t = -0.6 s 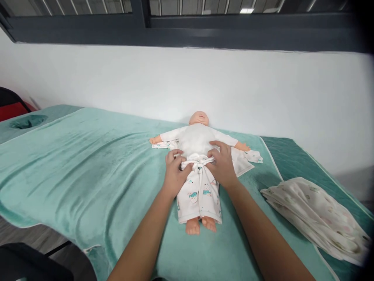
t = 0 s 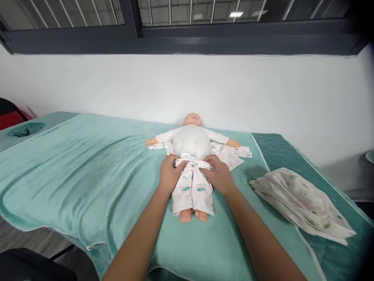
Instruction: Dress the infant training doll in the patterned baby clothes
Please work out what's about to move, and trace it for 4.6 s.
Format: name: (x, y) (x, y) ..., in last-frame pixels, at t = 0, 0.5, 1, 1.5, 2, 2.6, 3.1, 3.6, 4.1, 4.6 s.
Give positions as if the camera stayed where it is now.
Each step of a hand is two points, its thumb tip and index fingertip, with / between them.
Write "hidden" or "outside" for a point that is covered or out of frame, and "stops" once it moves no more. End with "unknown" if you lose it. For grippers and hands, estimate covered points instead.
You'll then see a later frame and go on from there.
white baby pants with teal print: (193, 186) (193, 185) (193, 181) (193, 177) (195, 178) (194, 182) (192, 206) (191, 228) hidden hidden
left hand: (185, 161)/(180, 163) (186, 160)/(181, 159) (187, 156)/(181, 155) (186, 157)/(182, 159) (187, 186)/(181, 182) (182, 182)/(180, 180) (186, 227)/(181, 220) unknown
right hand: (202, 167)/(205, 164) (200, 174)/(211, 178) (198, 177)/(202, 172) (199, 167)/(203, 168) (203, 168)/(204, 165) (197, 221)/(205, 189) (207, 232)/(205, 212) unknown

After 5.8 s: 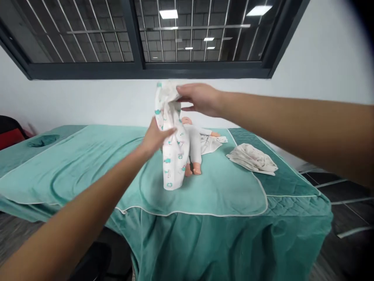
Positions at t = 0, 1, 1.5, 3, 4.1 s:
infant training doll: (193, 139) (186, 137) (189, 141) (142, 135) (142, 135)
white baby pants with teal print: (172, 140) (168, 166) (170, 175) hidden (212, 150)
white baby shirt with teal print: (210, 144) (210, 144) (210, 144) (195, 146) (228, 177)
left hand: (174, 135)/(171, 128) (165, 146)/(164, 143) unknown
right hand: (175, 90)/(173, 98) (192, 132)/(194, 130) (187, 124)/(193, 123) (189, 133)/(195, 134) (219, 157)/(209, 151)

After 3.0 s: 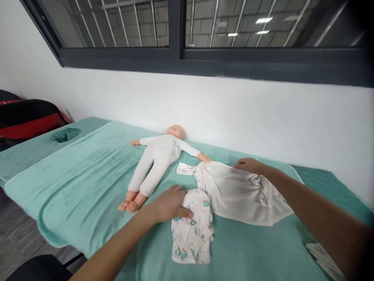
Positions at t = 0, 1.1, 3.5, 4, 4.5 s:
white baby shirt with teal print: (240, 194) hidden outside hidden hidden
cream patterned baby shirt: (324, 260) (324, 260) (324, 260) (324, 260) outside

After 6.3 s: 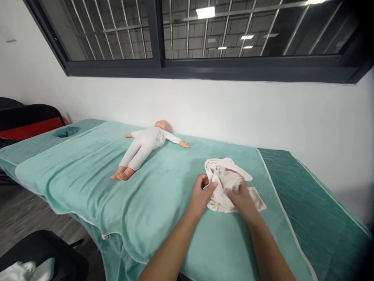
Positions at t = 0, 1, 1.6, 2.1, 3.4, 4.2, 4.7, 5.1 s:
cream patterned baby shirt: (225, 187) (229, 189) (227, 188) (189, 188) (209, 176) (221, 176) (213, 193) (208, 192)
cream patterned baby pants: (231, 181) hidden (323, 224) stops
left hand: (214, 181)/(211, 181) (206, 174)/(206, 180) (213, 170)/(212, 170) (190, 144)/(195, 143) (180, 144)/(190, 135) (179, 152)/(182, 147) (180, 162)/(174, 163) (197, 182)/(202, 176)

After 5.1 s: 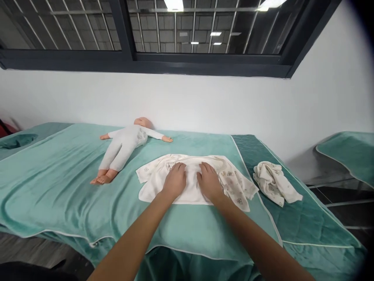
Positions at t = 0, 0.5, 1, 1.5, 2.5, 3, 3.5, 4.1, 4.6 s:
cream patterned baby shirt: (193, 180) (194, 175) (193, 169) (193, 170) (190, 170) (185, 170) stops
left hand: (182, 172)/(187, 166) (183, 158)/(181, 150) (186, 153)/(182, 146) (186, 153)/(182, 148) (180, 174)/(181, 168) (150, 167)/(148, 162) (141, 158)/(146, 151) (155, 169)/(159, 166) (170, 183)/(167, 191)
right hand: (200, 174)/(199, 166) (202, 160)/(203, 154) (198, 156)/(202, 147) (198, 156)/(202, 150) (195, 168)/(198, 159) (194, 174)/(196, 165) stops

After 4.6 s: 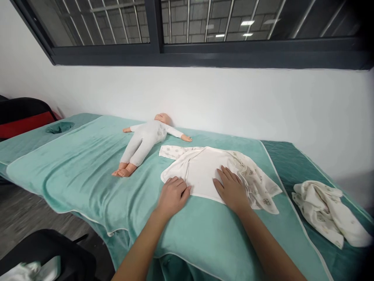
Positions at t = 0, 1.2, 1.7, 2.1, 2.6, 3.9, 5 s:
cream patterned baby shirt: (206, 173) (213, 174) (212, 175) (214, 175) (209, 173) (211, 172) (212, 172)
left hand: (189, 186)/(185, 194) (186, 181)/(182, 190) (185, 179)/(181, 190) stops
right hand: (217, 179)/(218, 170) (246, 180)/(250, 171) (244, 174)/(247, 175) (243, 166)/(244, 169) (260, 177)/(266, 173) unknown

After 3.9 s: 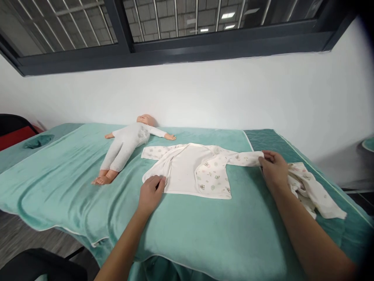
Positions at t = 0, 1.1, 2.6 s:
left hand: (164, 178)/(160, 189) (164, 178)/(160, 189) (246, 203)/(246, 195)

